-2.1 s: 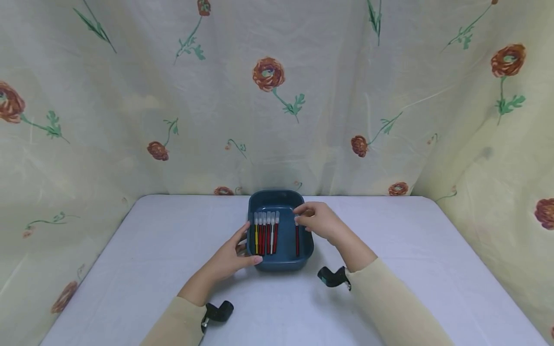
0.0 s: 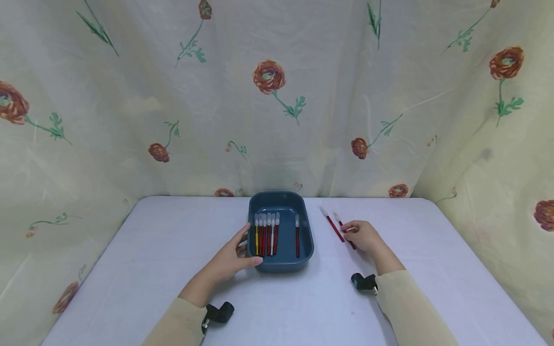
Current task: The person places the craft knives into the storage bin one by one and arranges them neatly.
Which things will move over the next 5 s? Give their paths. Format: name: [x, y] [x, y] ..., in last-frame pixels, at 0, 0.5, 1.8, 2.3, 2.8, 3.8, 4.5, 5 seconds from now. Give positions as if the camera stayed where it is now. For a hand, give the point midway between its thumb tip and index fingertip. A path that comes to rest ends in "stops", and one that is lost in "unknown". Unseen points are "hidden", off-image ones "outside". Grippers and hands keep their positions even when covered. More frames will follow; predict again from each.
red craft knife with clear cap: [345, 232] [347, 232] [336, 221] [315, 219] [298, 219] [281, 231] [281, 232] hidden
right hand: [344, 229] [346, 231] [335, 217] [316, 216] [301, 217] [286, 223] stops

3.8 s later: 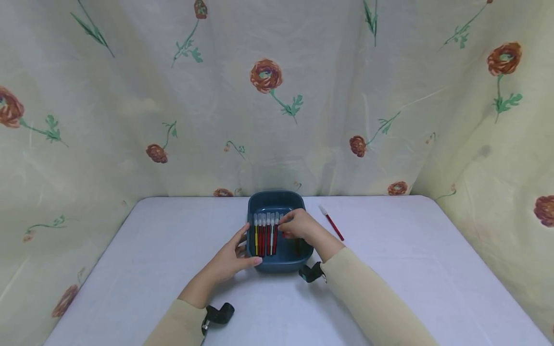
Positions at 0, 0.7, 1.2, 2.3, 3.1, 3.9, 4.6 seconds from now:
red craft knife with clear cap: [280, 231] [280, 232] hidden [292, 234] stops
right hand: [285, 222] [285, 223] [286, 222] [310, 211] [331, 217] [335, 225] [337, 225]

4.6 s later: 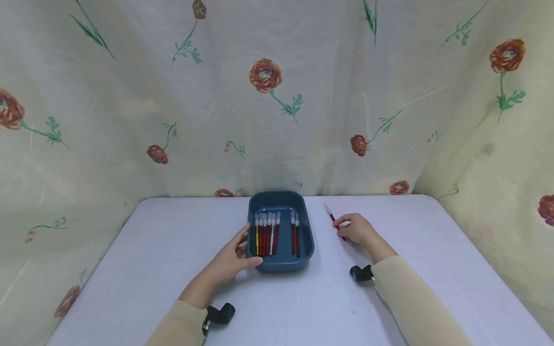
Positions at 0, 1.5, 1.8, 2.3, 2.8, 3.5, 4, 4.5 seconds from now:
red craft knife with clear cap: [335, 223] [316, 215] [303, 216] [293, 220] [285, 227] [282, 232] [281, 233] [285, 233]
right hand: [338, 225] [319, 215] [308, 216] [296, 217] [289, 220] [287, 223] [287, 224] [292, 221]

